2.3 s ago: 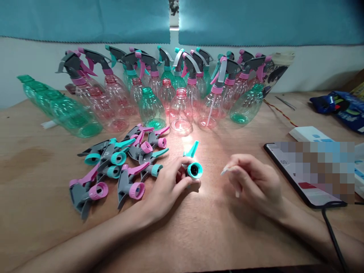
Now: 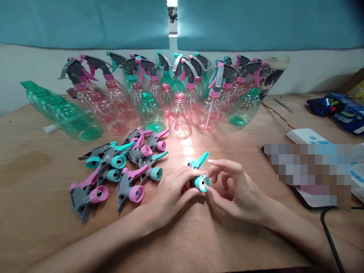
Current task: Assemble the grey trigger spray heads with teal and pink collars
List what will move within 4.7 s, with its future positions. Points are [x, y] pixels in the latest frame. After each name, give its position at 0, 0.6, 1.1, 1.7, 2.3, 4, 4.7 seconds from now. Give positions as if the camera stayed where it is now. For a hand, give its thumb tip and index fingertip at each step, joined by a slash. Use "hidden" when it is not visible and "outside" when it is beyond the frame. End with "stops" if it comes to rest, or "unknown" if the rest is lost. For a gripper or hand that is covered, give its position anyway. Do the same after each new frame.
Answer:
grey spray head with teal collar: [197, 178] [196, 178] [197, 178] [196, 177] [194, 173] [230, 143] [230, 143]
grey spray head with pink collar: [127, 190] [127, 190] [127, 190] [127, 190] [127, 190] [114, 202] [130, 213]
left hand: [201, 190]/[207, 179] [199, 189]/[208, 178] [201, 188]/[210, 178] [201, 188]/[207, 179] [201, 186]/[204, 172] [149, 194]/[152, 181] [141, 225]/[153, 210]
right hand: [213, 189]/[211, 164] [212, 188]/[210, 159] [208, 187]/[213, 153] [209, 183]/[203, 171] [224, 160]/[230, 153] [225, 158]/[214, 165] [220, 163]/[213, 170]

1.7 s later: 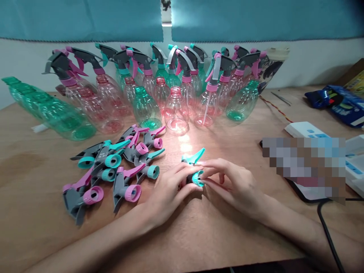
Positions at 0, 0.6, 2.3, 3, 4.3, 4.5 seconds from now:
grey spray head with teal collar: [193, 174] [192, 170] [228, 138] stops
grey spray head with pink collar: [123, 190] [123, 190] [108, 203] [126, 214] [197, 160] [195, 159]
left hand: [199, 185]/[205, 176] [199, 184]/[202, 169] [144, 194]/[148, 180] [138, 226]/[149, 210] [199, 168]/[203, 158] [199, 168]/[203, 157]
right hand: [207, 181]/[200, 168] [222, 156]/[227, 149] [223, 154]/[212, 161] [218, 159]/[211, 167] [205, 172]/[203, 160] [203, 173]/[201, 160]

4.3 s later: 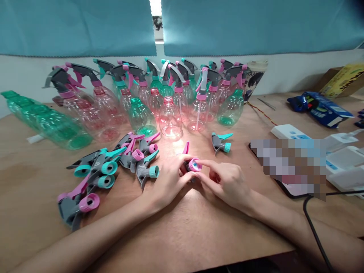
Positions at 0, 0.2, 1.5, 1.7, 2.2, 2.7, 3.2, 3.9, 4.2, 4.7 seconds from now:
grey spray head with pink collar: [191, 164] [189, 163] [192, 166] [193, 168] [193, 167] [191, 161] [190, 159] [189, 160] [189, 162] [195, 169]
small white gasket ring: [196, 165] [194, 164] [198, 168] [200, 171] [202, 168] [210, 153] [218, 150] [211, 154] [213, 151] [200, 170]
left hand: [193, 172]/[196, 161] [193, 171]/[196, 161] [198, 175]/[201, 164] [199, 176]/[202, 167] [198, 175]/[202, 165] [198, 171]/[199, 162] [196, 167]/[196, 159] [194, 169]/[196, 159] [194, 170]/[195, 159] [199, 176]/[203, 163]
right hand: [198, 174]/[196, 164] [196, 175]/[194, 163] [197, 178]/[197, 167] [195, 185]/[195, 171] [197, 181]/[208, 181] [209, 155]/[214, 169] [210, 152]/[210, 154] [209, 154]/[207, 153] [214, 149]/[209, 158] [203, 169]/[209, 174]

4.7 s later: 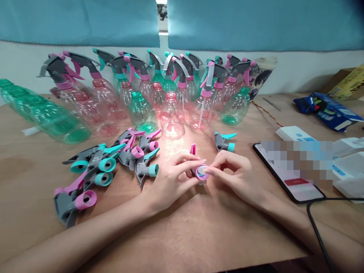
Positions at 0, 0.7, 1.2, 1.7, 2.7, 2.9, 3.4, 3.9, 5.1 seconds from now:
right hand: [206, 170]/[212, 175] [216, 173]/[220, 167] [212, 178]/[211, 162] [213, 180]/[207, 164] [210, 177]/[210, 169] [210, 177]/[211, 171] [211, 177]/[216, 172] [210, 177]/[220, 183] [207, 172]/[205, 171]

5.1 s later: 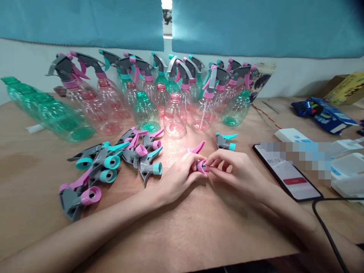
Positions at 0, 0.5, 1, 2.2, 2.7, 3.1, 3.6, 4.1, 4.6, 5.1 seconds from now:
grey spray head with pink collar: [198, 164] [210, 164] hidden [240, 157] stops
grey spray head with teal collar: [148, 167] [148, 167] [148, 167] [144, 172] [159, 194] [149, 215] [165, 175] [163, 160] stops
grey spray head with pink collar: [133, 155] [133, 155] [133, 155] hidden [139, 170] [141, 171] [145, 178] [184, 189] [187, 187] [186, 185]
small white gasket ring: [204, 166] [220, 170] hidden hidden hidden hidden hidden hidden hidden hidden
small white gasket ring: hidden hidden hidden hidden hidden hidden [148, 179] [171, 183] [194, 186] [192, 183]
left hand: [204, 174]/[206, 166] [216, 175]/[226, 164] [249, 166]/[253, 167] [144, 173]/[142, 157] [164, 199]/[163, 176] [153, 182]/[150, 165] [147, 188]/[146, 181] [186, 195]/[184, 193] [194, 195]/[195, 183] [192, 189]/[194, 179]
right hand: [209, 169]/[207, 169] [269, 121]/[274, 123] [253, 132]/[265, 127] [188, 173]/[190, 170] [169, 185]/[172, 172] [149, 244]/[146, 208] [170, 181]/[162, 172] [192, 172]/[190, 170] [209, 174]/[211, 174] [194, 199]/[191, 180]

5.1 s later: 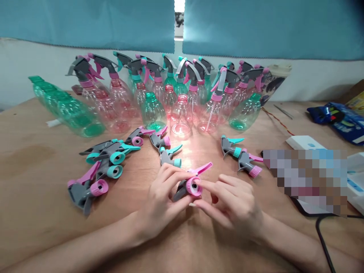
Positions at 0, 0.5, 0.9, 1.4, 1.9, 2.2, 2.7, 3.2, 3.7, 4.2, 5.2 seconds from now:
grey spray head with pink collar: [189, 187] [191, 189] [192, 191] [192, 193] [193, 194] [195, 197] [191, 184] [187, 180] [185, 180] [188, 184] [191, 187]
small white gasket ring: [195, 186] [196, 189] [197, 193] [197, 198] [203, 185] [207, 179] [213, 168] [196, 186] [199, 185] [206, 176] [191, 188]
left hand: [194, 192]/[197, 181] [194, 195]/[198, 185] [192, 196]/[201, 184] [195, 199]/[203, 191] [194, 198]/[204, 191] [196, 202]/[206, 194] [194, 193]/[198, 182] [189, 187]/[190, 178] [188, 186]/[190, 177] [192, 192]/[194, 185] [194, 196]/[202, 190]
right hand: [197, 202]/[195, 182] [195, 206]/[194, 187] [196, 204]/[196, 195] [201, 201]/[196, 201] [198, 203]/[200, 205] [201, 204]/[203, 209] [212, 165]/[217, 171] [200, 183]/[212, 178] [193, 195]/[196, 186] [207, 175]/[201, 172] [204, 184]/[200, 187]

